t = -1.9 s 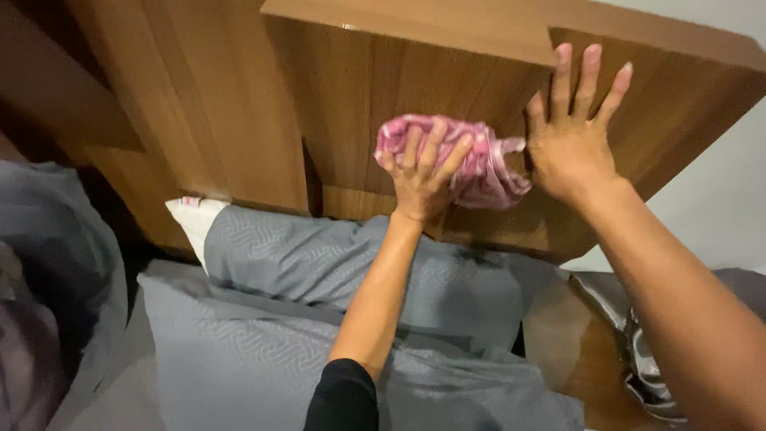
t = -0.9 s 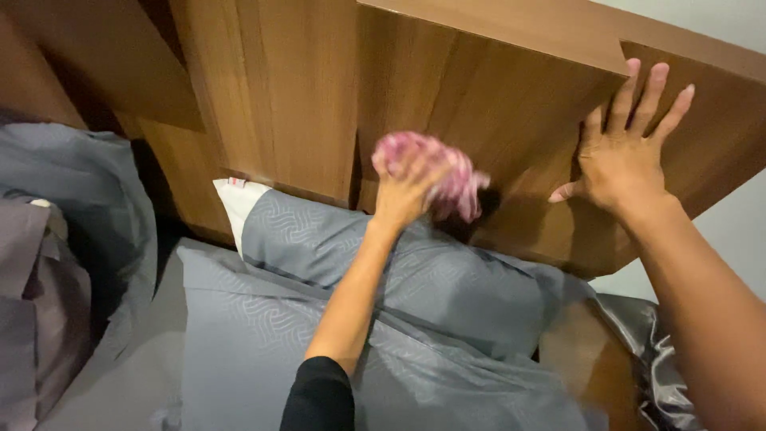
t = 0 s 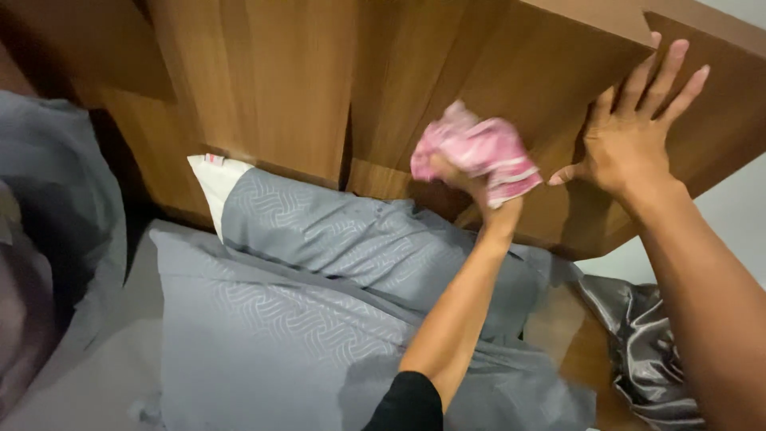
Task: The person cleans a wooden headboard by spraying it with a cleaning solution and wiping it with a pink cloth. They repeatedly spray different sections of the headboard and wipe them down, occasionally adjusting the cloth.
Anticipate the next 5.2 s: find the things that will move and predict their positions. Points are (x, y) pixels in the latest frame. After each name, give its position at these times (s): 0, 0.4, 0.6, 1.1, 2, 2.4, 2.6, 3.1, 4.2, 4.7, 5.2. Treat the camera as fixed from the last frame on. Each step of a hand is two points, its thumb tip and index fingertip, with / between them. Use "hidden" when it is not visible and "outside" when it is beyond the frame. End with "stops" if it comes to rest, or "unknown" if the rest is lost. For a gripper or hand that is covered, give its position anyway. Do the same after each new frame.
pink and white striped cloth: (476, 153) (506, 78) (516, 29) (441, 16) outside (443, 4) (449, 4) (474, 2) outside outside outside
white spray bottle with blue trigger: hidden hidden hidden outside outside outside outside (228, 108) (230, 76) (94, 44) (17, 29)
left hand: (496, 166)/(464, 145) (523, 90)/(538, 47) (545, 27)/outside outside outside outside outside outside outside outside outside
right hand: (551, 180)/(617, 69) (569, 156)/(604, 99) (533, 189)/(575, 68) (566, 141)/(606, 81) outside outside outside outside outside outside outside

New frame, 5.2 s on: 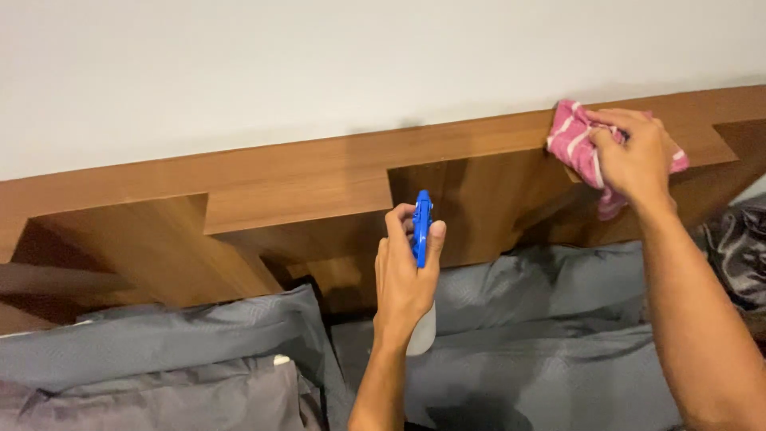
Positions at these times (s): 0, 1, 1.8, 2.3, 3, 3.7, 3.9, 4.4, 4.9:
pink and white striped cloth: (604, 153) (569, 149) (434, 153) (452, 215) (449, 219) (427, 247) (437, 198) (448, 176) (487, 170)
white spray bottle with blue trigger: (421, 281) (291, 112) (300, 116) stops
left hand: (441, 223)/(415, 210) (272, 4)/outside (413, 172)/(358, 148) (449, 244)/(431, 215) (462, 246)/(451, 214) (452, 279)/(409, 259) (468, 243)/(418, 215) (474, 190)/(438, 160) (521, 171)/(491, 148)
right hand: (596, 134)/(590, 118) (532, 138)/(527, 116) (407, 179)/(396, 144) (440, 245)/(429, 216) (431, 246)/(445, 213) (426, 276)/(402, 257) (431, 234)/(409, 208) (512, 222)/(482, 186) (546, 156)/(539, 128)

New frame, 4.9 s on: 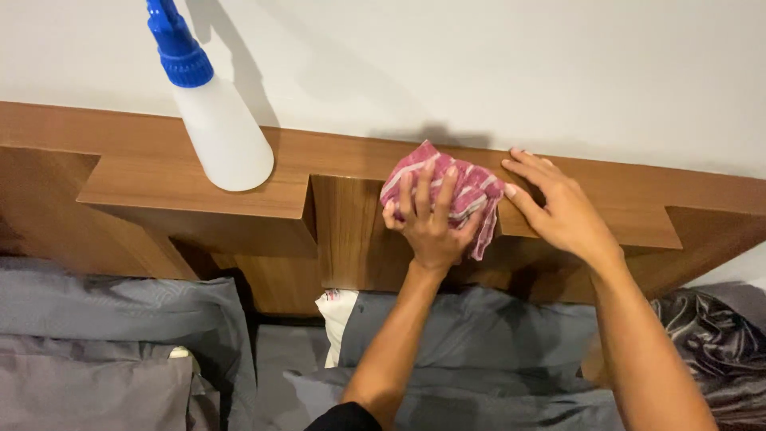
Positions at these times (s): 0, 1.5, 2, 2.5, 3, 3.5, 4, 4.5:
pink and white striped cloth: (445, 194) (392, 187) (471, 177) (463, 176) (442, 178) (517, 178) (507, 176) (557, 182)
left hand: (481, 201)/(452, 172) (413, 168)/(387, 155) (509, 188)/(474, 148) (502, 179)/(466, 144) (454, 157)/(437, 138) (567, 145)/(532, 144) (524, 114)/(522, 136) (575, 164)/(551, 140)
right hand: (505, 192)/(506, 160) (531, 189)/(527, 166) (570, 163)/(560, 149) (598, 152)/(589, 140) (610, 156)/(601, 142) (628, 149)/(624, 135) (651, 150)/(637, 138) (637, 152)/(623, 143)

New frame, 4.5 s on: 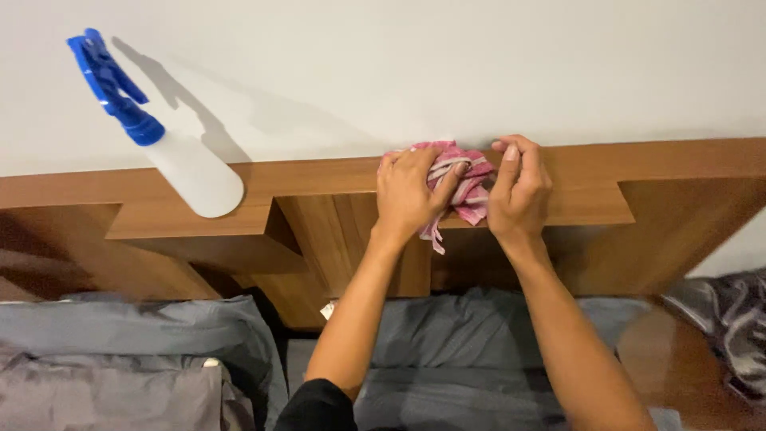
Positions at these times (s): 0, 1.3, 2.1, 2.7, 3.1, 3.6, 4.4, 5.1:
pink and white striped cloth: (452, 186) (298, 200) (279, 209) (300, 184) (313, 192) (333, 188) (320, 198) (317, 197)
white spray bottle with blue trigger: (165, 146) (165, 146) (118, 287) (208, 346) (216, 360) (189, 365) (181, 350) (184, 346)
left hand: (461, 167)/(443, 148) (156, 143)/outside (39, 267)/(86, 214) (178, 302)/(192, 278) (174, 318)/(184, 298) (131, 321)/(151, 322) (144, 312)/(179, 290) (144, 304)/(176, 286)
right hand: (513, 148)/(505, 141) (297, 225)/(291, 171) (273, 223)/(281, 182) (294, 207)/(300, 161) (321, 219)/(315, 165) (336, 206)/(333, 160) (320, 211)/(326, 164) (317, 210)/(318, 166)

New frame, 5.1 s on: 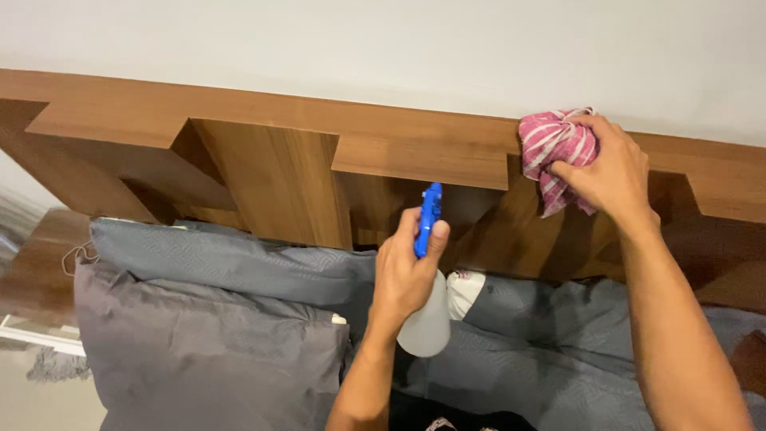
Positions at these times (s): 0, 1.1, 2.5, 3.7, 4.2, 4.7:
pink and white striped cloth: (559, 153) (540, 182) (439, 147) (534, 175) (547, 164) (415, 166)
white spray bottle with blue trigger: (426, 278) (257, 56) (275, 66) stops
left hand: (444, 222)/(429, 214) outside (464, 151)/(432, 112) (547, 194)/(535, 138) (561, 179)/(541, 129) (441, 188)/(417, 151)
right hand: (556, 167)/(574, 121) (544, 207)/(550, 160) (480, 193)/(504, 148) (567, 183)/(578, 153) (568, 177)/(577, 144) (566, 172)/(584, 146)

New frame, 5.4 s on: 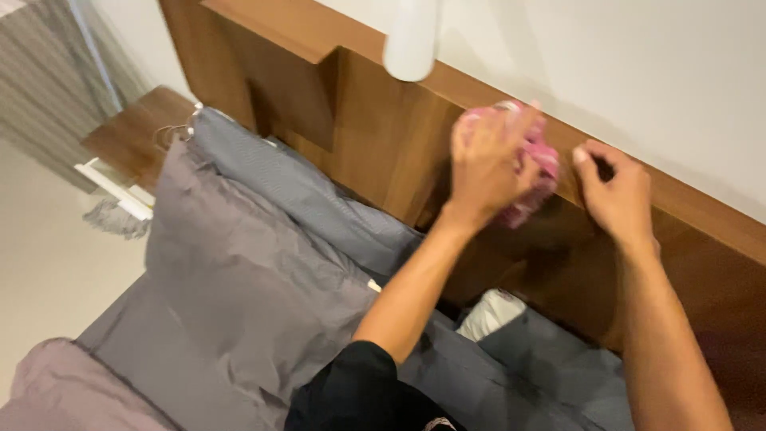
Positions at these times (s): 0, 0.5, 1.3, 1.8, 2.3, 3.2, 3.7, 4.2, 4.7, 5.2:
pink and white striped cloth: (512, 156) (494, 165) (509, 202) (512, 206) (486, 186) (547, 224) (523, 185) (492, 233) (455, 196) (469, 248)
left hand: (528, 155)/(526, 107) (508, 153)/(500, 134) (512, 234)/(523, 216) (515, 240)/(524, 219) (499, 216)/(501, 193) (576, 250)/(586, 229) (562, 207)/(549, 178) (513, 247)/(516, 232) (482, 205)/(462, 182) (492, 257)/(474, 232)
right hand: (586, 154)/(591, 149) (570, 177)/(581, 163) (594, 169)/(584, 157) (592, 180)/(582, 166) (593, 223)/(636, 168) (600, 240)/(642, 182) (576, 253)/(662, 179) (576, 268)/(659, 189) (569, 266)/(650, 202) (550, 263)/(645, 218)

